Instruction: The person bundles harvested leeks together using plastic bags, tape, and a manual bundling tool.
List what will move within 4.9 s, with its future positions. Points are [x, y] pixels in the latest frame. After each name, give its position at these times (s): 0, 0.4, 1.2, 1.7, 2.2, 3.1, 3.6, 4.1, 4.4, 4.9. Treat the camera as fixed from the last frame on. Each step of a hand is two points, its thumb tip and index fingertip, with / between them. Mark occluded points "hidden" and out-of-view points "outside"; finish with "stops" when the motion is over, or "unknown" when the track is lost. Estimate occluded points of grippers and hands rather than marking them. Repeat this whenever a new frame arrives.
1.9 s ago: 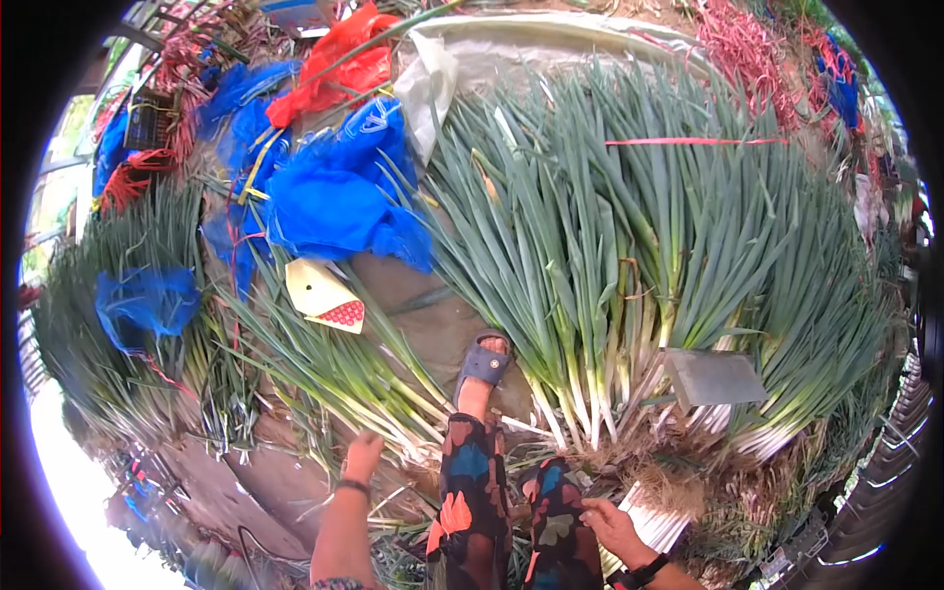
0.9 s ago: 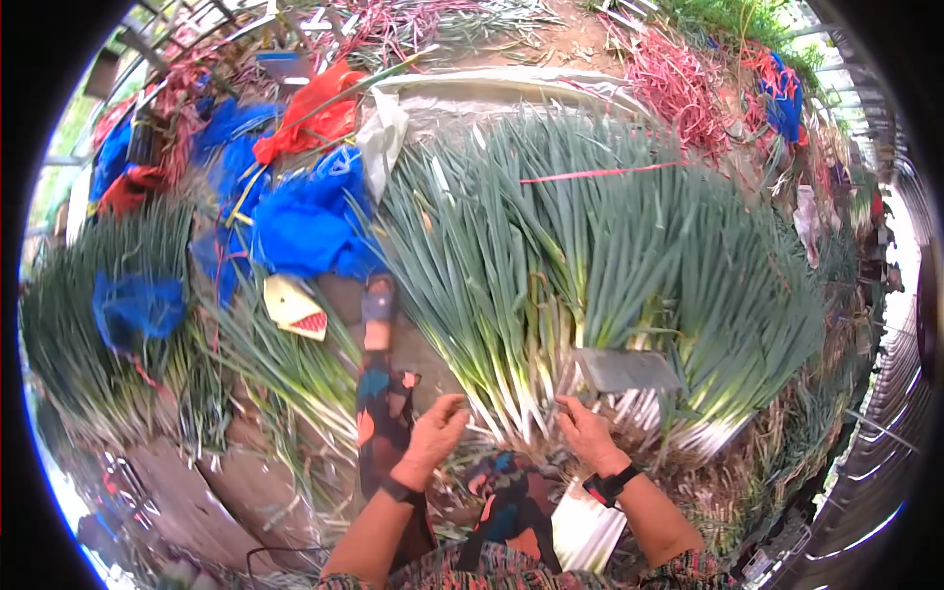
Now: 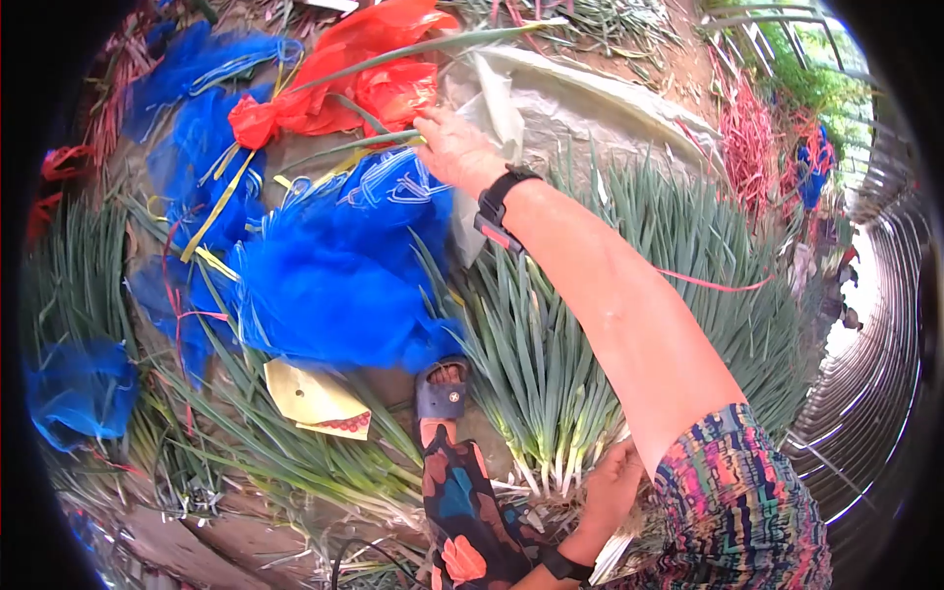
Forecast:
red plastic bag: [401, 91] [394, 95] [533, 326] [639, 450] [662, 511] [681, 546] [670, 536] [668, 554] [665, 538] [675, 530]
red plastic bag: hidden [408, 88] [487, 312] [553, 421] [566, 482] [585, 512] [560, 504] [557, 529] [558, 499] [484, 463]
left hand: [640, 454]/[643, 447] [569, 442]/[583, 434] [516, 452]/[511, 430] [612, 472]/[606, 461] [649, 530]/[637, 518] [686, 536]/[670, 523] [644, 549]/[642, 533] [641, 557]/[635, 549] [647, 558]/[641, 546] [545, 505]/[531, 488]
right hand: [419, 147]/[418, 123] [390, 147]/[386, 135] [570, 382]/[547, 360] [622, 473]/[623, 458] [648, 518]/[641, 502] [676, 542]/[672, 541] [670, 548]/[662, 541] [674, 539]/[667, 535] [648, 548]/[645, 543] [688, 534]/[680, 522]

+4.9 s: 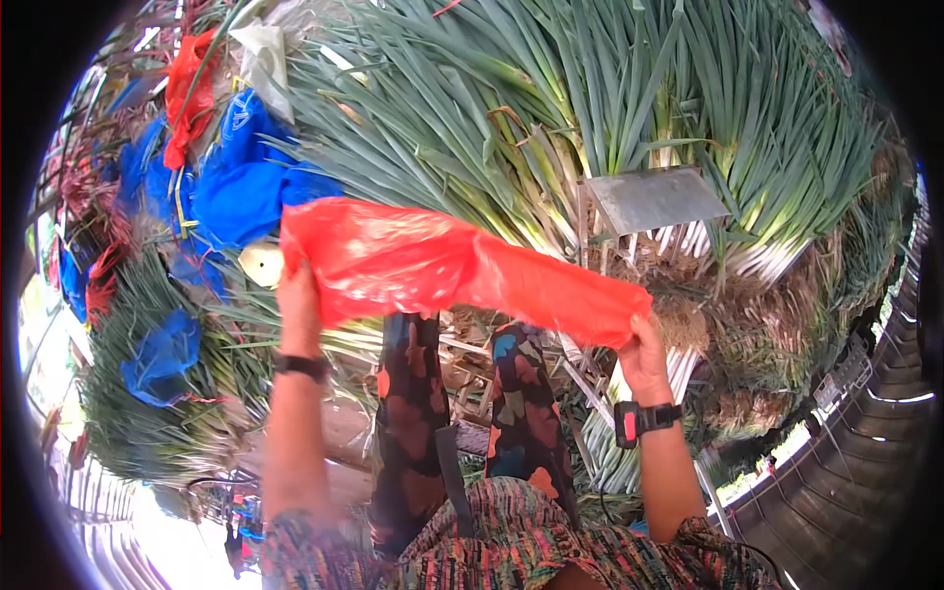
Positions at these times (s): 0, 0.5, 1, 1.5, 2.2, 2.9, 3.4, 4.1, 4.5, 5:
red plastic bag: [558, 292] [551, 245] [490, 321] [480, 313] [485, 331] [685, 409] [728, 434] [747, 440] [735, 461] [725, 492]
red plastic bag: [376, 258] [264, 169] [391, 216] [475, 260] stops
blue mesh bag: hidden hidden [237, 199] [258, 193] [222, 315] [418, 222] stops
left hand: [305, 257]/[305, 247] [223, 194]/[222, 192] [381, 267]/[372, 251] [294, 196]/[302, 209] [157, 357]/[167, 339] [664, 397]/[659, 382] [750, 455]/[751, 441] [714, 471]/[728, 463] [653, 507]/[657, 504] [699, 520]/[707, 507]
right hand: [638, 315]/[627, 292] [624, 311]/[620, 294] [533, 333]/[529, 319] [523, 343]/[520, 332] [536, 372]/[530, 354] [720, 460]/[710, 432] [712, 463]/[705, 450] [740, 464]/[737, 450] [749, 472]/[746, 465] [731, 493]/[725, 485]

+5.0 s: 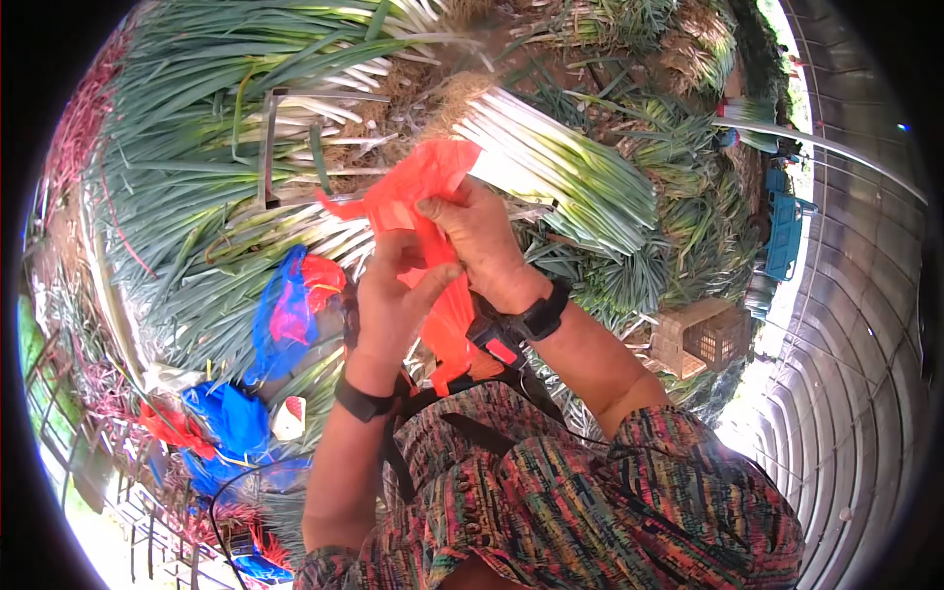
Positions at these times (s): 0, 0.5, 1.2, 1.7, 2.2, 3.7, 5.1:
red plastic bag: [420, 206] [483, 207] [633, 208] [575, 160] [542, 139] [415, 86] [438, 115]
left hand: [448, 266]/[423, 249] [418, 166]/[426, 171] [612, 204]/[603, 187] [488, 189]/[484, 189] [451, 176]/[445, 168] [380, 121]/[386, 117] [434, 151]/[426, 148]
right hand: [420, 199]/[425, 197] [540, 190]/[552, 176] [643, 179]/[636, 158] [632, 145]/[628, 127] [604, 126]/[607, 108] [441, 51]/[436, 58] [472, 79]/[469, 78]

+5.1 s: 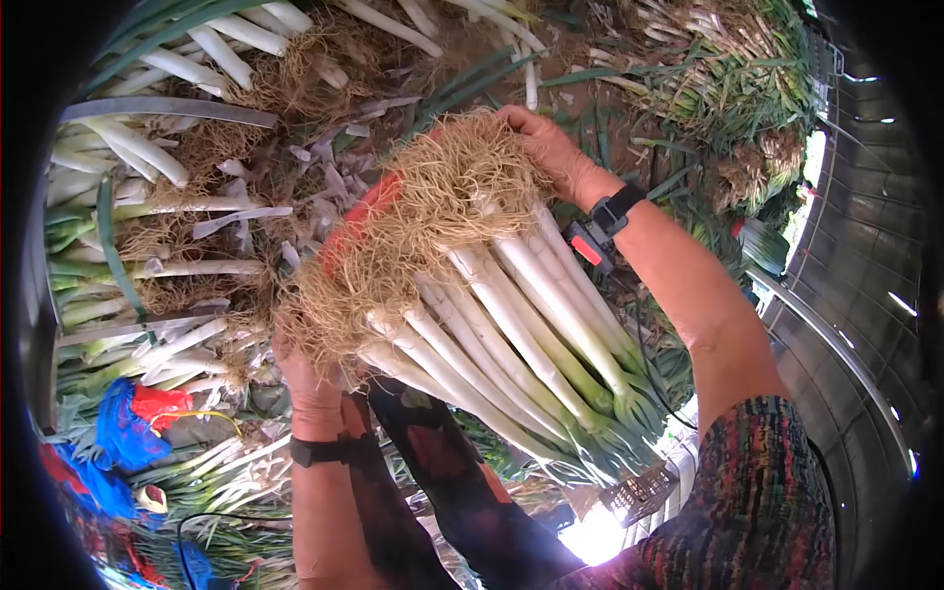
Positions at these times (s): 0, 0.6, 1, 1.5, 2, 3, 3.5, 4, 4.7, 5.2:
red plastic bag: [361, 218] [366, 225] [376, 222] [375, 214] [382, 208] [389, 203] [393, 194] [434, 196] [399, 224] [393, 242]
left hand: [326, 320]/[313, 295] [310, 317]/[307, 289] [341, 307]/[345, 267] [335, 265]/[349, 258] [355, 256]/[358, 230] [372, 207]/[392, 213] [388, 211]/[386, 197] [380, 276]/[406, 246] [343, 320]/[336, 321] [358, 353]/[347, 346]
right hand: [492, 140]/[485, 132] [509, 145]/[498, 141] [505, 163]/[492, 157] [505, 162]/[485, 146] [513, 159]/[493, 139] [491, 138]/[491, 137] [497, 150]/[505, 141] [543, 188]/[537, 177] [539, 212]/[528, 200] [539, 217]/[530, 205]

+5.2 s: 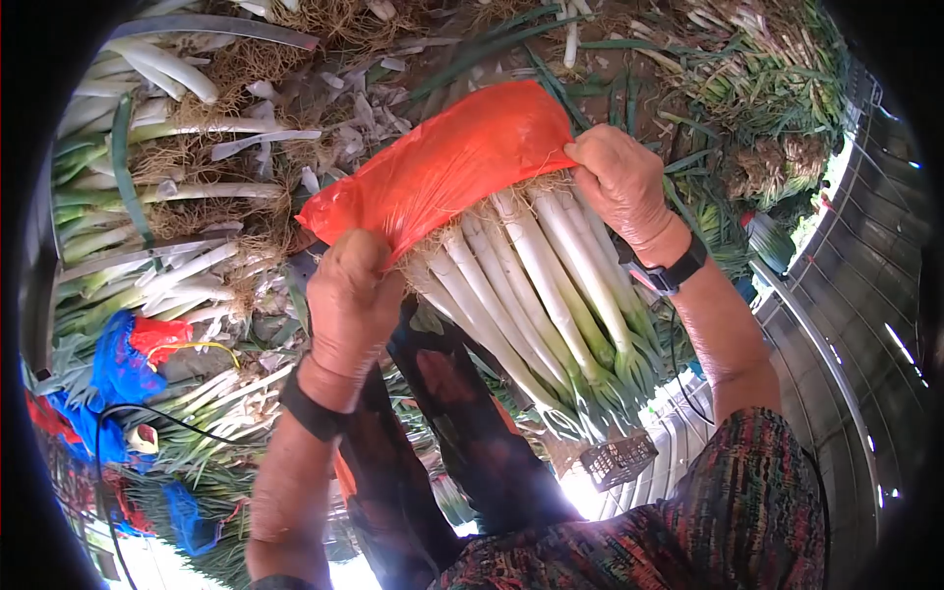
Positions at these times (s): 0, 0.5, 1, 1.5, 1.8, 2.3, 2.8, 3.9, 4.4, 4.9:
red plastic bag: [440, 167] [447, 165] [460, 176] [455, 181] [456, 189] [463, 187] [464, 184] [473, 192] stops
left hand: [388, 274]/[380, 266] [431, 263]/[422, 257] [436, 296]/[446, 286] [443, 302]/[448, 291] [446, 316]/[453, 306] [449, 314]/[454, 302] [348, 243]/[363, 253] [357, 210]/[370, 208] [365, 221]/[380, 219] [363, 184]/[375, 182]
right hand: [579, 165]/[576, 151] [590, 181]/[590, 174] [600, 184]/[602, 181] [595, 187]/[591, 180] [591, 188]/[592, 182] [603, 195]/[598, 192] [573, 129]/[568, 144] [545, 123]/[531, 130] [526, 130]/[519, 131] [521, 140]/[518, 143]

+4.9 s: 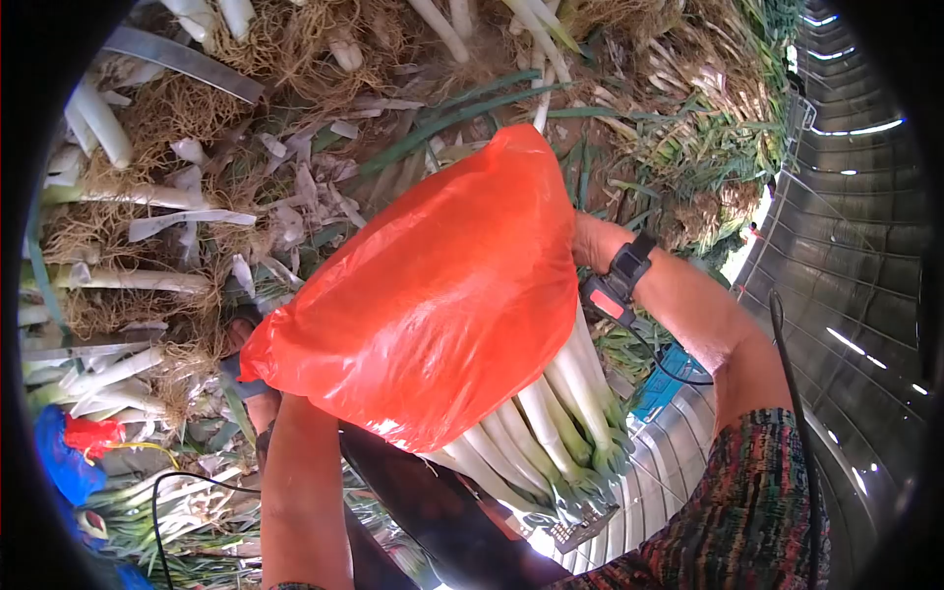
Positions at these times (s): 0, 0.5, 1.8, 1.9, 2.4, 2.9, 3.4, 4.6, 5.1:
red plastic bag: [428, 295] [428, 298] [429, 297] [431, 302] [402, 309] stops
left hand: [308, 290]/[322, 286] [330, 305]/[336, 303] [422, 467]/[423, 465] [424, 474]/[428, 468] outside outside outside unknown
right hand: [497, 239]/[489, 239] [502, 251]/[490, 251] [595, 325]/[598, 322] [602, 339]/[605, 336] [629, 405]/[624, 396] outside outside unknown

